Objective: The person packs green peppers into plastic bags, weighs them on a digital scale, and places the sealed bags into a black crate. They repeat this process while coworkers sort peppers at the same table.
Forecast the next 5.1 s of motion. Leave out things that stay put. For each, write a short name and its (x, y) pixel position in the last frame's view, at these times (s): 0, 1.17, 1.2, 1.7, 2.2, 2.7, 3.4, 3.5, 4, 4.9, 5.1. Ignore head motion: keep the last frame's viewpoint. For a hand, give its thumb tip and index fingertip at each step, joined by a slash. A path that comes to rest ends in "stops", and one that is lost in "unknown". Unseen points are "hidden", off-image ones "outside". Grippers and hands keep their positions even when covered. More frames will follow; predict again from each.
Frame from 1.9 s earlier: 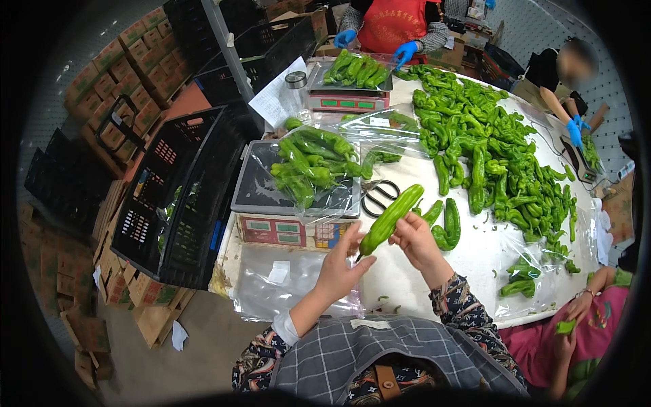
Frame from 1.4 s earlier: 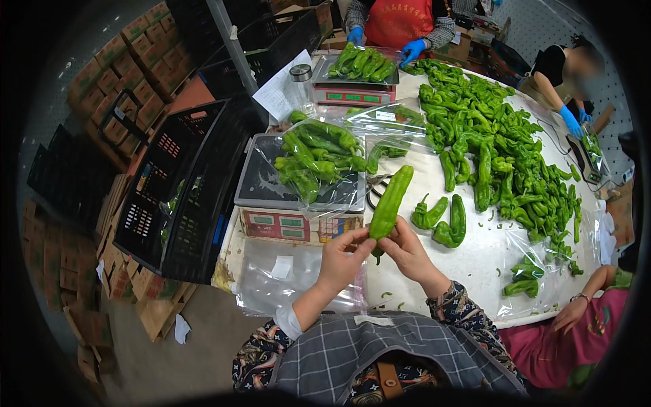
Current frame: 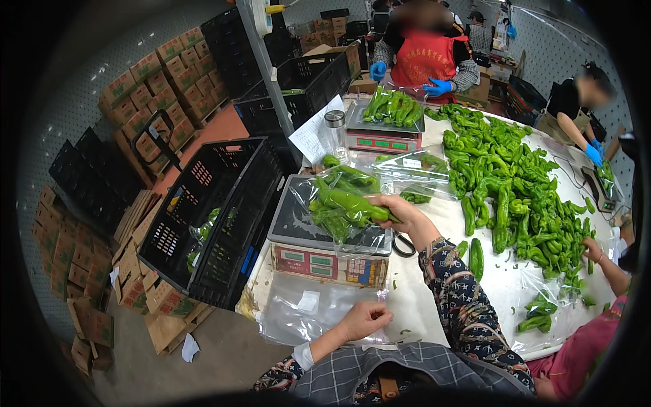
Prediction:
long light-green pepper: (351, 202) (320, 215) (320, 215) (316, 207) (322, 224) (304, 217) hidden hidden hidden hidden hidden
clear plastic bag filled with green peppers: (344, 203) (340, 206) (339, 206) (340, 198) (342, 204) (340, 209) (350, 233) (353, 253) (339, 197) (337, 208) (339, 208)
left hand: (390, 318)/(387, 320) (410, 328)/(407, 321) (408, 326)/(402, 322) (312, 217)/(296, 201) (314, 222)/(310, 210) (327, 257)/(314, 235) (280, 203)/(289, 196) (282, 198)/(292, 194) (301, 232)/(297, 218) (312, 264)/(306, 242) (306, 260)/(298, 239)
right hand: (371, 202)/(361, 202) (387, 242)/(383, 245) (384, 243)/(380, 245) (337, 232)/(339, 206) (334, 233)/(328, 220) (342, 256)/(336, 243) (405, 182)/(404, 192) (400, 181)/(400, 188) (395, 206)/(396, 203) (317, 279)/(320, 275) (326, 298)/(329, 294)

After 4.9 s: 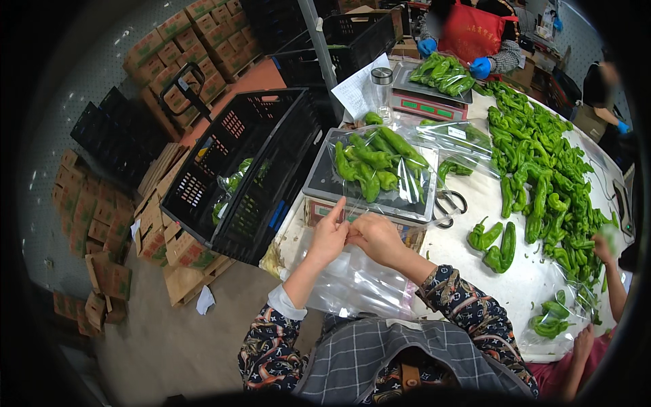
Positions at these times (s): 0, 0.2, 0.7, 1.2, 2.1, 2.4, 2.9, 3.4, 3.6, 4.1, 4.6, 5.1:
clear plastic bag filled with green peppers: (379, 167) (380, 168) (377, 169) (379, 174) (378, 170) (379, 192) (377, 192) (378, 192) (376, 195) (373, 194) (374, 189) (411, 286)
left hand: (347, 224)/(343, 199) (341, 219)/(335, 195) (349, 222)/(342, 197) (322, 230)/(315, 210) (300, 172)/(315, 170) (321, 202)/(332, 207) (329, 204)/(335, 213) (329, 210)/(337, 218) (334, 218)/(341, 225) (342, 230)/(334, 224) (342, 231)/(346, 217) (361, 239)/(366, 228)
right hand: (352, 240)/(356, 236) (359, 262)/(363, 258) (364, 245)/(366, 243) (545, 186)/(548, 183) (446, 164)/(441, 177) (436, 192)/(434, 206) (420, 202)/(424, 211) (436, 195)/(438, 205) (432, 194)/(436, 204) (428, 197)/(436, 195) (432, 215)/(428, 207) (508, 236)/(505, 248)

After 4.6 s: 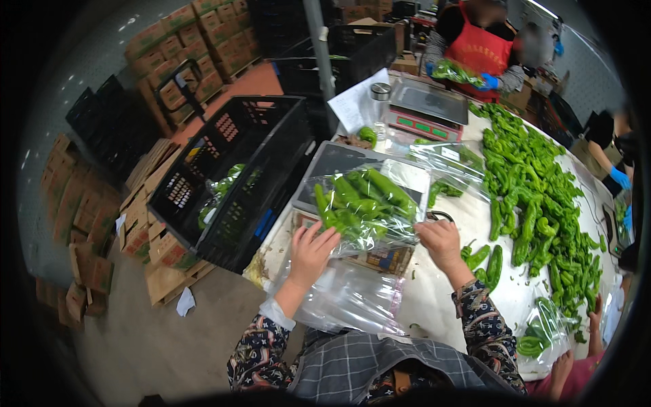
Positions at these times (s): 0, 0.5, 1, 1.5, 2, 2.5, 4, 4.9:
clear plastic bag filled with green peppers: (366, 206) (401, 307) (409, 327) (380, 290) (224, 142) (274, 154) hidden hidden
empty clear plastic bag with white label: (450, 163) (450, 163) (450, 163) (450, 163) (450, 163) (450, 163) (454, 166) (420, 259)
left hand: (331, 245)/(336, 232) (353, 257)/(358, 246) (346, 354)/(359, 310) (321, 302)/(335, 273) (202, 145)/(200, 144) (264, 149)/(266, 152) (274, 248)/(274, 240) (418, 267)/(413, 266)
right hand: (422, 235)/(419, 227) (500, 265)/(496, 275) (508, 264)/(485, 271) (490, 296)/(468, 293) (438, 294)/(436, 288) (501, 400)/(508, 392) (480, 200)/(491, 203) (478, 285)/(464, 293)

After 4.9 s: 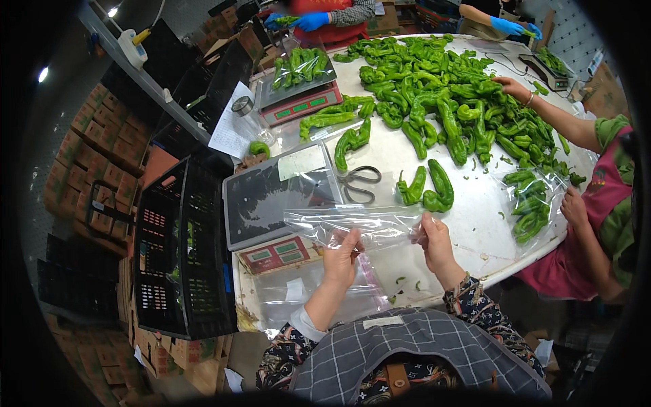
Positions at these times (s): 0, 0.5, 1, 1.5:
empty clear plastic bag with white label: (356, 226) (411, 251) (391, 218) (379, 222)
left hand: (358, 234)/(355, 235) (328, 248)/(354, 247) (326, 253)/(323, 243) (277, 288)/(274, 282)
right hand: (426, 211)/(420, 226) (448, 234)/(443, 236) (450, 208)/(454, 214) (455, 187)/(457, 197)

